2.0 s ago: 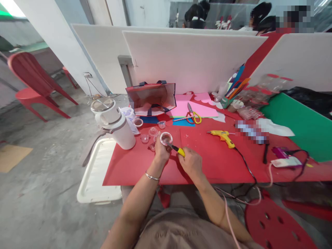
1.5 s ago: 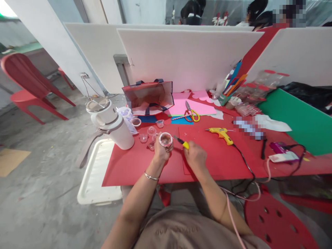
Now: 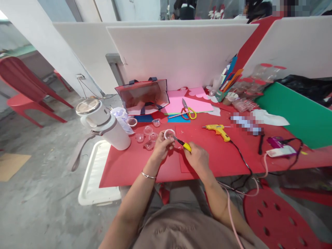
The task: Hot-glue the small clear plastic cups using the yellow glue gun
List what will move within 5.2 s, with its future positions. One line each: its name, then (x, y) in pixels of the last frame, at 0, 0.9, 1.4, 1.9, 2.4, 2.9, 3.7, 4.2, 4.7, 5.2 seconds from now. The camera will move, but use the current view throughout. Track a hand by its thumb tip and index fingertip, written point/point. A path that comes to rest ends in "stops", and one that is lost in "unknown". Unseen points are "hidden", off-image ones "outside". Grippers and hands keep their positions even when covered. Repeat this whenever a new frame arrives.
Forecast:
small clear plastic cup with white rim: (170, 136) (171, 138) (173, 139) (172, 139) (174, 142) (177, 147) (178, 131) (179, 130) (173, 127) (178, 122)
yellow and black utility knife: (185, 145) (186, 143) (191, 144) (215, 133) (191, 148) (198, 151) (201, 125) (203, 122) stops
yellow hot glue gun: (218, 130) (218, 130) (218, 130) (218, 130) (218, 130) (218, 130) (218, 130) (215, 130) (191, 125) (194, 123)
left hand: (173, 139)/(169, 133) (174, 142)/(174, 136) (177, 143)/(176, 138) (175, 144)/(174, 140) (179, 146)/(179, 141) (180, 152)/(179, 145) (184, 132)/(180, 130) (182, 131)/(177, 126) (172, 127)/(170, 123) (177, 122)/(174, 118)
right hand: (186, 148)/(187, 148) (190, 144)/(188, 142) (193, 140)/(193, 142) (216, 137)/(218, 133) (195, 151)/(191, 145) (199, 148)/(197, 146) (205, 118)/(204, 109) (221, 138)/(222, 138) (193, 134)/(194, 133) (203, 120)/(196, 128)

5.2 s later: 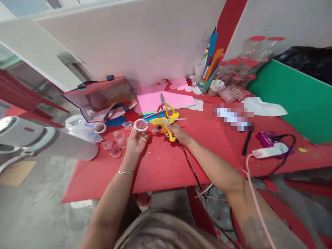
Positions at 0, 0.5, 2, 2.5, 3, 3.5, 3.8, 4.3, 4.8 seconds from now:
left hand: (138, 126)/(138, 122) (144, 123)/(143, 120) (145, 126)/(142, 123) stops
right hand: (165, 123)/(164, 131) (166, 120)/(165, 128) (166, 122)/(169, 128) (166, 122)/(168, 129) (165, 123)/(168, 130) (165, 122)/(169, 130) (165, 122)/(167, 131) (163, 132)/(167, 132) (163, 133)/(167, 132)

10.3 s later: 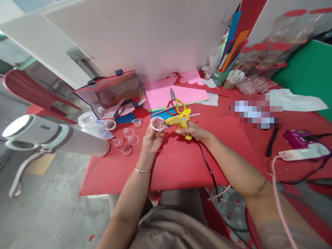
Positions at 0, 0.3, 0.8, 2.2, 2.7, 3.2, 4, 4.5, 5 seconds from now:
right hand: (175, 132)/(179, 131) (175, 131)/(182, 131) (175, 129)/(180, 129) (181, 121)/(181, 128) (177, 133)/(178, 130) stops

